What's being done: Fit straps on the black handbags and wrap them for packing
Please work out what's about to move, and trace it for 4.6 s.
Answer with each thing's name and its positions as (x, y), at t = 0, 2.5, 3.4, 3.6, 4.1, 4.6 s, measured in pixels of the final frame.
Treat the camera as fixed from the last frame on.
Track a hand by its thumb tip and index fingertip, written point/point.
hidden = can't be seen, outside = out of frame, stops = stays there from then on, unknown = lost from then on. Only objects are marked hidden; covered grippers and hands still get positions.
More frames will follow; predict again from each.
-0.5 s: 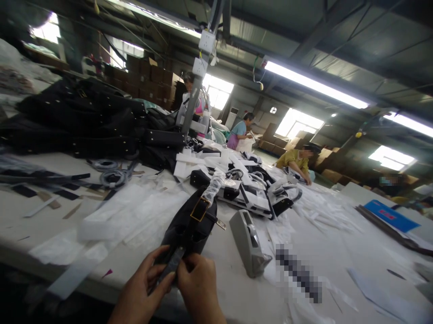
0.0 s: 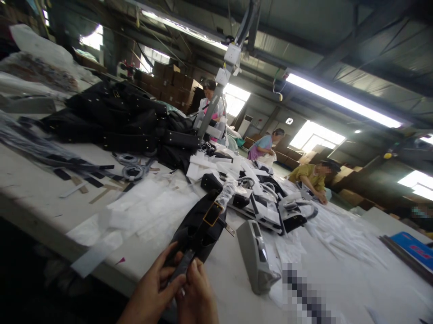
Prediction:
black handbag with gold clasp and sleeved handle: (200, 236) (219, 254) (216, 239) (216, 238) (213, 250) (216, 267)
left hand: (186, 272)/(175, 244) (188, 220)/(187, 196) (201, 214)/(202, 201) (202, 215)/(203, 202) (204, 207)/(213, 197) (214, 216)/(213, 200)
right hand: (193, 262)/(188, 263) (275, 275)/(278, 260) (261, 232)/(258, 219) (253, 228)/(250, 216) (253, 233)/(245, 207) (259, 223)/(252, 207)

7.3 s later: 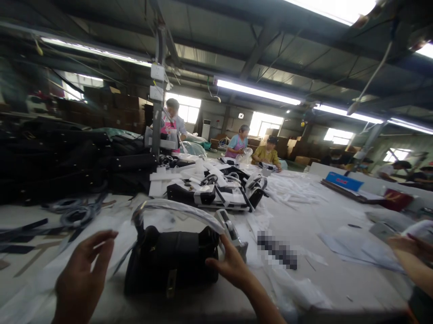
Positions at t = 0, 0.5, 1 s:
black handbag with gold clasp and sleeved handle: (173, 261) (175, 254) (176, 278)
left hand: (120, 241)/(117, 230) (150, 244)/(140, 226) (152, 245)/(146, 234)
right hand: (208, 257)/(216, 222) (207, 242)/(212, 229) (209, 248)/(211, 245)

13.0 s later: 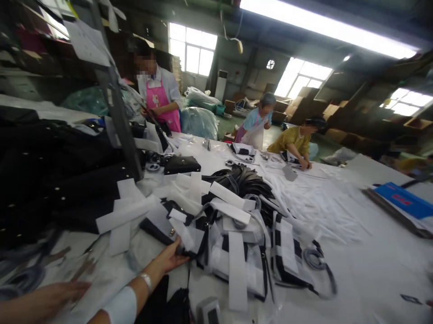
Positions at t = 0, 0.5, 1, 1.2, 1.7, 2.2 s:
black handbag with gold clasp and sleeved handle: (166, 308) (155, 322) outside outside outside outside
black handbag wrapped in white foam strips: (173, 229) (171, 238) (170, 240) (172, 241) (171, 237) (152, 233)
left hand: (183, 238)/(185, 240) (176, 255)/(178, 254) outside outside outside (80, 296)/(86, 283)

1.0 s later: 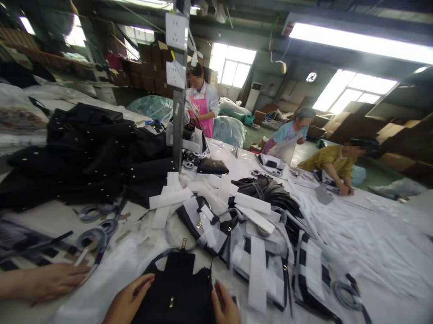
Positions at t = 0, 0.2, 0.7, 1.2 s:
black handbag with gold clasp and sleeved handle: (177, 295) (174, 292) (165, 285) (165, 285)
black handbag wrapped in white foam strips: (203, 226) (204, 227) (201, 226) (193, 216)
left hand: (155, 285)/(156, 277) (152, 300)/(154, 292) (106, 311)/(107, 305) (147, 244)/(147, 238)
right hand: (215, 282)/(215, 275) (225, 245)/(229, 239) (228, 221)/(231, 222) (217, 211)/(217, 211)

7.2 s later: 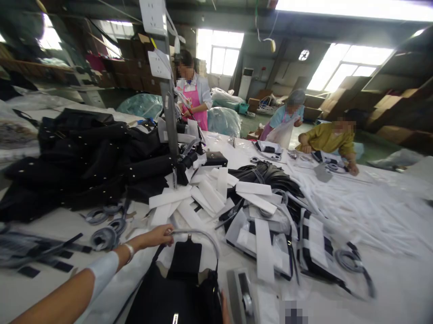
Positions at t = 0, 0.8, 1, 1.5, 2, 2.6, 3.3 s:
black handbag with gold clasp and sleeved handle: (177, 293) outside outside outside outside outside outside
left hand: (178, 237)/(178, 235) (151, 297)/(161, 290) (151, 306)/(161, 291) (136, 323)/(155, 319) (135, 295)/(145, 305) (121, 304)/(125, 318) (140, 298)/(139, 296)
right hand: (212, 297)/(215, 284) (209, 316)/(202, 303) outside (165, 318)/(165, 304) (142, 311)/(161, 287) (135, 312)/(150, 296) outside/(148, 292)

